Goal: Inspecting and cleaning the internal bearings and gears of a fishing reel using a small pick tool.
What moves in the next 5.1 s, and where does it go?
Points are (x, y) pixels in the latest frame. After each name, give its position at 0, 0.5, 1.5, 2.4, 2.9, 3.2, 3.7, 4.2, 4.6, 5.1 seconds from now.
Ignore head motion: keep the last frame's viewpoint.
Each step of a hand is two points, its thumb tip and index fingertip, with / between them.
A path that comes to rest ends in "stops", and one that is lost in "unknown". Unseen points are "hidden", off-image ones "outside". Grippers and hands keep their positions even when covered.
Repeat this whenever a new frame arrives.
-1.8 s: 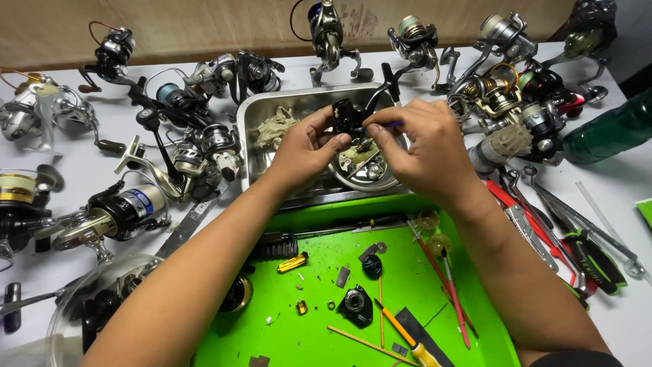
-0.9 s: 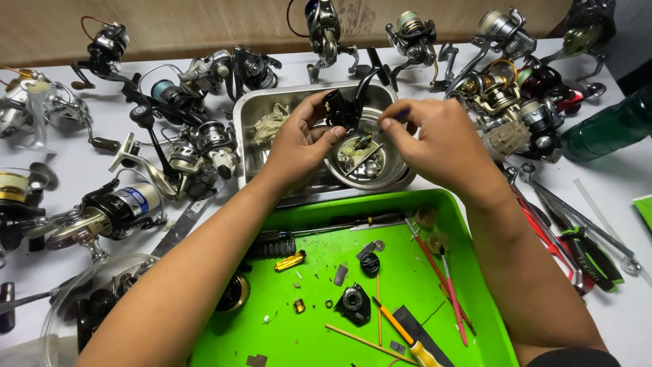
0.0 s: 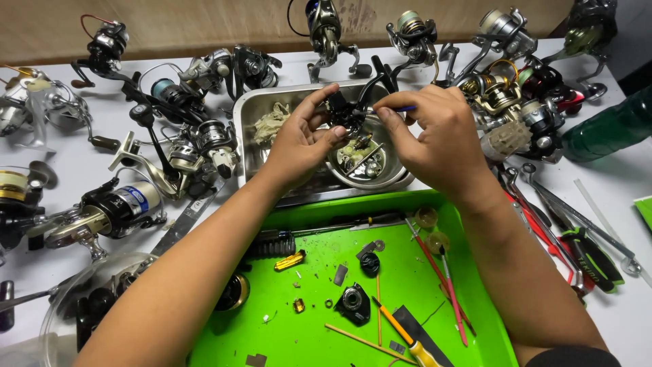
small blue-handled pick brush: (389, 111) (390, 108) (392, 114) (391, 112) (384, 120) (378, 124) (373, 128) (378, 122) stops
right hand: (382, 110)/(377, 107) (385, 107)/(379, 108) (387, 109)/(382, 107) (385, 106)/(379, 107) (376, 113)/(370, 117) (368, 119)/(362, 120) (359, 130)/(354, 129) (364, 123)/(359, 122) (371, 118)/(365, 115) (367, 121)/(358, 119)

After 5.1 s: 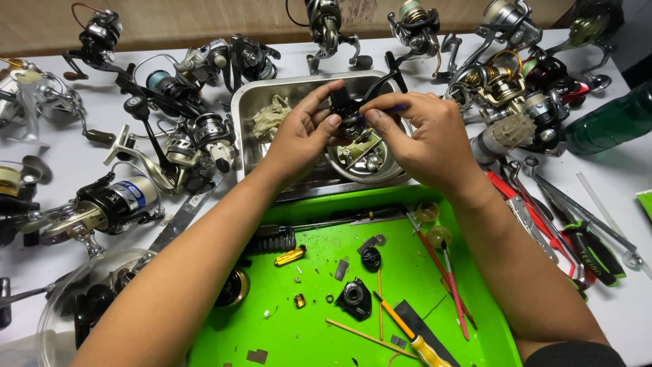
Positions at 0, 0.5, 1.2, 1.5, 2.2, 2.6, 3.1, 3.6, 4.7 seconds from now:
right hand: (369, 113)/(360, 111) (367, 113)/(360, 112) (374, 115)/(361, 110) (376, 114)/(363, 111) (379, 105)/(370, 102) (381, 103)/(374, 100) (377, 112)/(369, 108) (372, 119)/(366, 114) (367, 117)/(358, 114)

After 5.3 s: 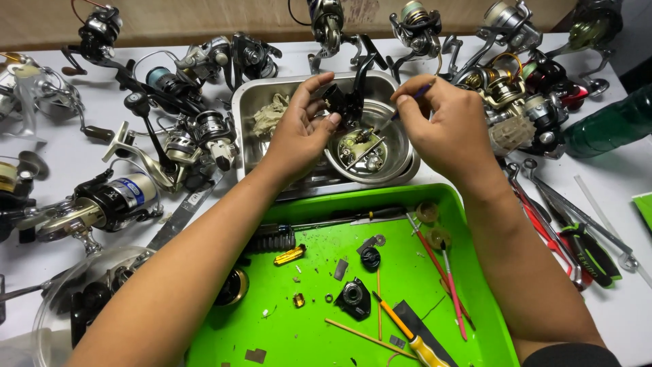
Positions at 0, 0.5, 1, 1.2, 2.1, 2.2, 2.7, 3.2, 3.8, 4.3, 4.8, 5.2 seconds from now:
small blue-handled pick brush: (404, 105) (378, 132) (408, 96) (388, 105) (386, 113) (383, 117) (384, 116) (383, 129) (387, 108) (386, 107) (390, 105) (389, 101)
left hand: (331, 117)/(326, 72) (335, 117)/(329, 75) (340, 122)/(336, 83) (343, 125)/(340, 87) (347, 131)/(351, 92) (348, 131)/(353, 94) (348, 131)/(352, 96) (346, 131)/(349, 95) (342, 126)/(339, 90) (341, 125)/(339, 88) (347, 126)/(341, 88) (348, 127)/(343, 90)
right hand: (403, 102)/(393, 98) (381, 134)/(374, 130) (402, 94)/(392, 89) (380, 106)/(370, 102) (375, 114)/(368, 113) (378, 115)/(374, 113) (380, 116)/(374, 112) (385, 126)/(379, 123) (380, 112)/(372, 107) (379, 108)/(372, 104) (382, 104)/(374, 102) (383, 100)/(374, 98)

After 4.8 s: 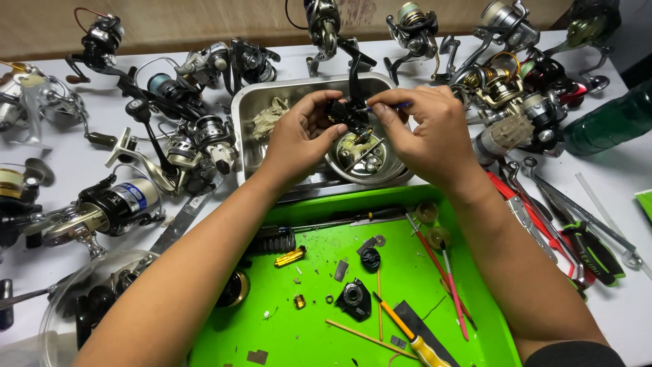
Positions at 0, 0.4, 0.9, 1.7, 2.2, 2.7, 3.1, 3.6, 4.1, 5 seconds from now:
small blue-handled pick brush: (386, 107) (385, 103) (383, 110) (385, 107) (386, 107) (380, 112) (396, 105) (382, 122) (378, 102) (381, 109)
right hand: (379, 106)/(371, 104) (380, 102)/(370, 100) (372, 107)/(362, 103) (376, 103)/(369, 100) (378, 105)/(372, 103) (374, 112)/(364, 111) (393, 101)/(384, 96) (385, 121)/(378, 119) (371, 108)/(364, 104) (371, 106)/(364, 107)

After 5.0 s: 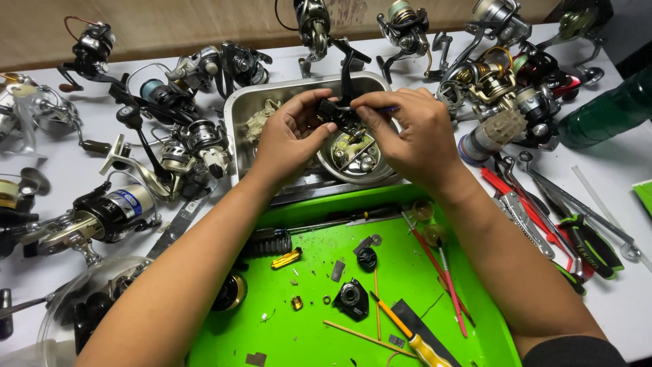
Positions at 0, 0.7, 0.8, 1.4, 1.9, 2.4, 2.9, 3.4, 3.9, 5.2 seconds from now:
left hand: (335, 126)/(330, 89) (337, 132)/(337, 93) (337, 133)/(337, 94) (333, 126)/(330, 86) (333, 125)/(329, 85) (334, 127)/(332, 87) (336, 131)/(335, 87) (334, 130)/(334, 90) (331, 127)/(332, 89) (329, 132)/(341, 100)
right hand: (362, 106)/(355, 107) (359, 107)/(352, 106) (360, 108)/(352, 109) (373, 103)/(362, 103) (365, 109)/(354, 110) (366, 106)/(353, 107) (364, 104)/(355, 103) (358, 111)/(350, 111) (365, 106)/(358, 104) (372, 120)/(367, 118)

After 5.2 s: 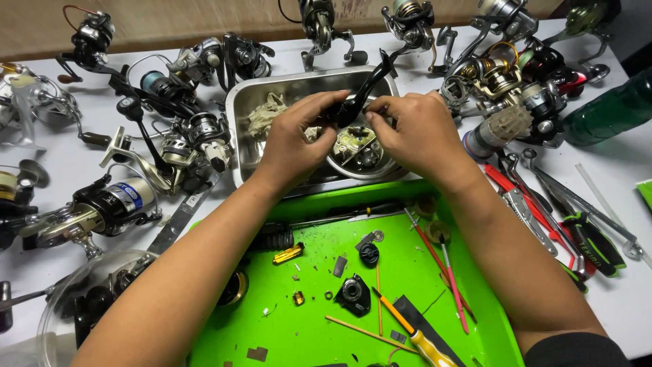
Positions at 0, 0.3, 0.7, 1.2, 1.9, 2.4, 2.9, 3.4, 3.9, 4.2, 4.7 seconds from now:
small blue-handled pick brush: (375, 114) (375, 122) (376, 116) (383, 100) (381, 100) (375, 102) (373, 107) (373, 110) (379, 109) (373, 122) (389, 97)
left hand: (332, 126)/(346, 93) (330, 123)/(341, 87) (327, 121)/(330, 83) (331, 119)/(329, 82) (331, 123)/(333, 86) (333, 123)/(336, 86) (332, 123)/(335, 85) (334, 124)/(340, 86) (331, 124)/(335, 87) stops
right hand: (376, 115)/(371, 113) (376, 120)/(373, 116) (377, 119)/(369, 115) (374, 98)/(364, 95) (374, 95)/(364, 95) (371, 99)/(360, 98) (366, 107)/(356, 105) (366, 111)/(352, 109) (378, 110)/(369, 109) (374, 121)/(366, 117) (381, 93)/(369, 89)

